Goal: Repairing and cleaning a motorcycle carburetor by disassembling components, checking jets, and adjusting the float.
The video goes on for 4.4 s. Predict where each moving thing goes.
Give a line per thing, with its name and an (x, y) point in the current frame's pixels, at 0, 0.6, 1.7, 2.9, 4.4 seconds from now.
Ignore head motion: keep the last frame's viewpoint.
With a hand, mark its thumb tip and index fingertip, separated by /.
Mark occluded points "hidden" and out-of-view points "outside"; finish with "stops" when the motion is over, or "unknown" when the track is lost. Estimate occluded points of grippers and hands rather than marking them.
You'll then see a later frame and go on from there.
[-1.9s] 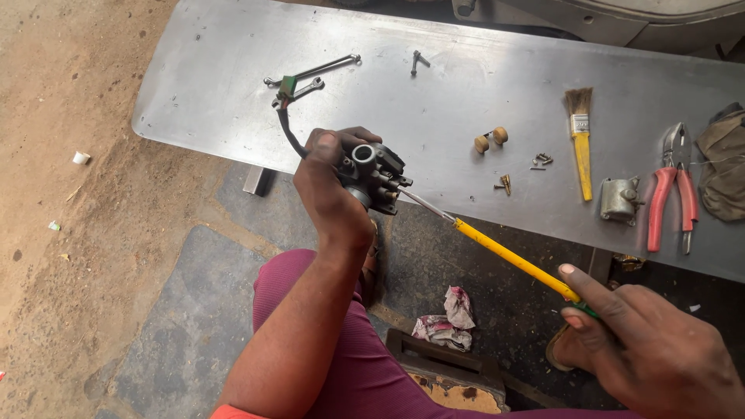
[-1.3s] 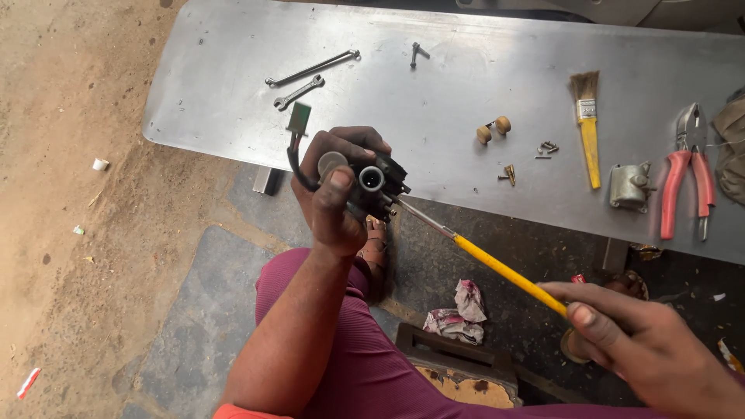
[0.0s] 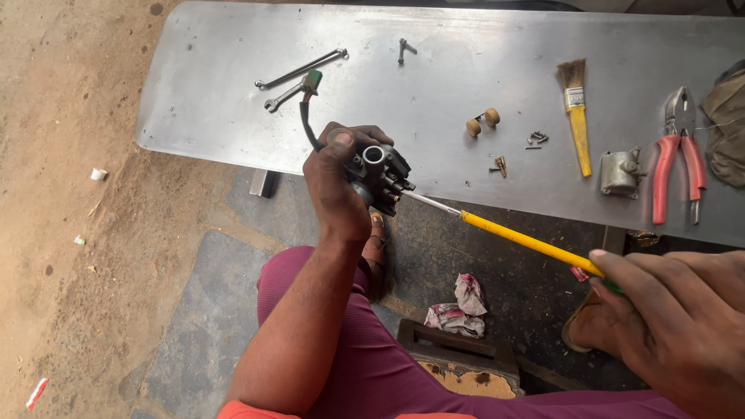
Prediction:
metal carburetor body: (378, 176) (425, 186) (447, 207) (416, 198) (459, 231)
yellow screwdriver with green handle: (533, 244) (616, 146) (640, 128) stops
left hand: (341, 139)/(376, 152) (388, 145)/(418, 144) (403, 160)/(442, 167) (384, 169)/(418, 165) (455, 189)/(464, 191)
right hand: (594, 296)/(603, 255) (633, 190)/(657, 174) (459, 238)/(460, 175) (517, 140)/(524, 122) (543, 165)/(552, 158)

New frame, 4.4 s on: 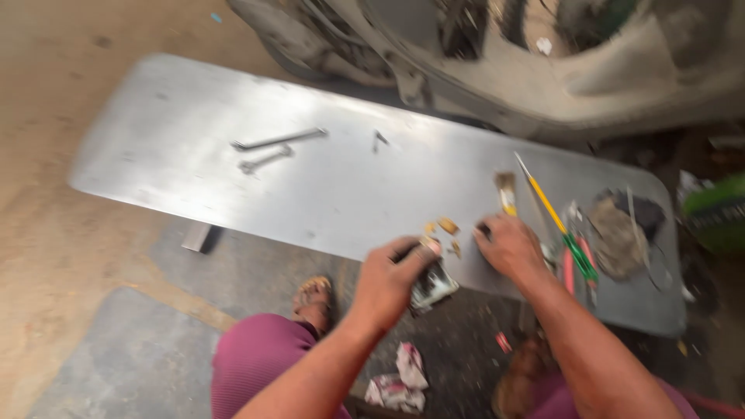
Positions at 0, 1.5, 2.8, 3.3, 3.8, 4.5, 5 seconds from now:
metal carburetor body: (431, 286) (471, 326) (490, 330) (489, 336) (488, 338) (487, 343) (484, 338)
tan twin carburetor float: (440, 227) (489, 269) (516, 287) (518, 290) (518, 292) (516, 299) (507, 289)
left hand: (433, 248)/(432, 250) (481, 290)/(478, 279) (507, 296)/(509, 289) (507, 299)/(508, 297) (508, 299)/(507, 298) (507, 306)/(505, 310) (501, 303)/(499, 303)
right hand: (477, 233)/(482, 229) (549, 293)/(538, 282) (537, 300)/(542, 279) (530, 296)/(534, 253) (526, 294)/(530, 255) (522, 299)/(524, 268) (506, 323)/(540, 262)

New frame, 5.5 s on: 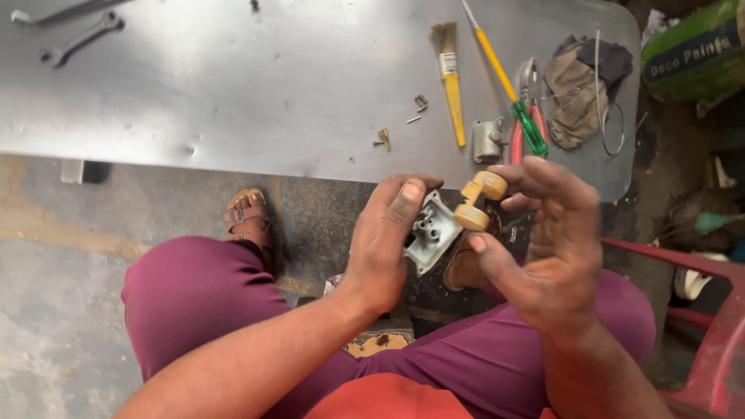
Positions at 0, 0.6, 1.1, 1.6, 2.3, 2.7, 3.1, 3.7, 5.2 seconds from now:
metal carburetor body: (430, 233) (431, 231) (430, 250) (431, 254) (437, 215) (438, 224) (436, 230) (431, 229) (409, 275)
tan twin carburetor float: (480, 200) (469, 217) (465, 219) (466, 220) (451, 220) (438, 223) (436, 228) (431, 228) (421, 286)
thin steel float pin: (413, 119) (413, 119) (413, 119) (413, 119) (413, 119) (413, 119) (413, 119) (413, 119) (431, 225)
left hand: (407, 187)/(436, 185) (387, 197)/(439, 161) (391, 200)/(444, 165) (403, 197)/(449, 169) (426, 204)/(436, 163) (414, 214)/(439, 176) (410, 213)/(448, 175) (408, 214)/(441, 183) (396, 293)/(414, 216)
right hand: (473, 239)/(533, 170) (475, 255)/(516, 189) (471, 255)/(504, 193) (469, 257)/(501, 199) (460, 255)/(485, 196) (443, 259)/(462, 199) (437, 261)/(461, 211) (433, 257)/(467, 198) (449, 231)/(441, 224)

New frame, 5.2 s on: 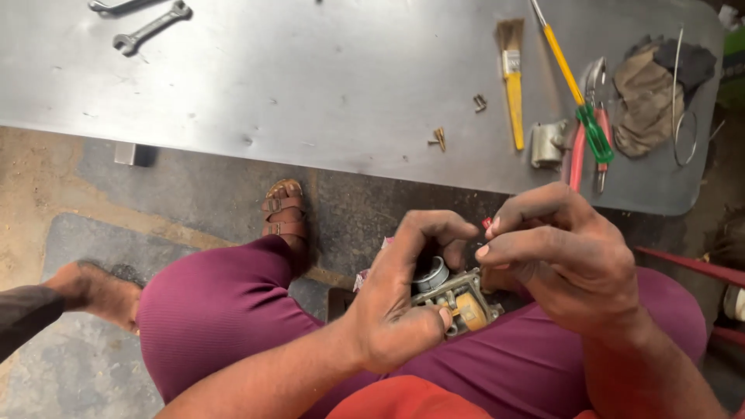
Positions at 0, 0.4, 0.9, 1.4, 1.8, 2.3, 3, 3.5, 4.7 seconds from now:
metal carburetor body: (452, 298) (447, 289) (449, 282) (447, 278) (450, 279) (449, 280) (390, 222) (401, 242) (381, 217)
tan twin carburetor float: (464, 312) (469, 303) (472, 299) (452, 283) (455, 279) (457, 285) (389, 220) (396, 245) (375, 224)
left hand: (436, 318)/(459, 231) (446, 310)/(466, 220) (447, 301)/(462, 221) (437, 252)/(444, 202) (438, 250)/(442, 206) (442, 262)/(438, 210) (312, 172)/(390, 167) (318, 180)/(421, 179) (294, 160)/(391, 158)
right hand: (497, 249)/(490, 243) (488, 291)/(490, 278) (486, 290)/(485, 272) (431, 322)/(460, 251) (438, 312)/(464, 244) (433, 292)/(454, 234) (561, 142)/(574, 104) (546, 148)/(557, 98) (447, 131)/(451, 122)

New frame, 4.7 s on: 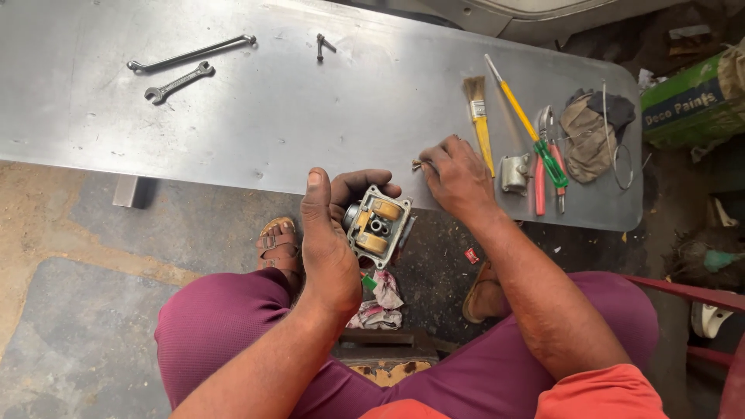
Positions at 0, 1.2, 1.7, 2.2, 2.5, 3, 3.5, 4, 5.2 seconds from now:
metal carburetor body: (378, 226) (376, 160) hidden hidden hidden (394, 130) stops
tan twin carburetor float: (377, 226) (378, 154) hidden hidden hidden hidden (402, 137) stops
long brass jet: (418, 164) hidden hidden hidden hidden (636, 298) (486, 235) (486, 238) hidden
left hand: (311, 176)/(385, 178) (339, 106)/(375, 109) (430, 124)/(394, 121) (423, 119)/(393, 119) (420, 124)/(393, 121) (497, 208)/(518, 163) (461, 237)/(466, 213) (454, 241)/(457, 213) unknown

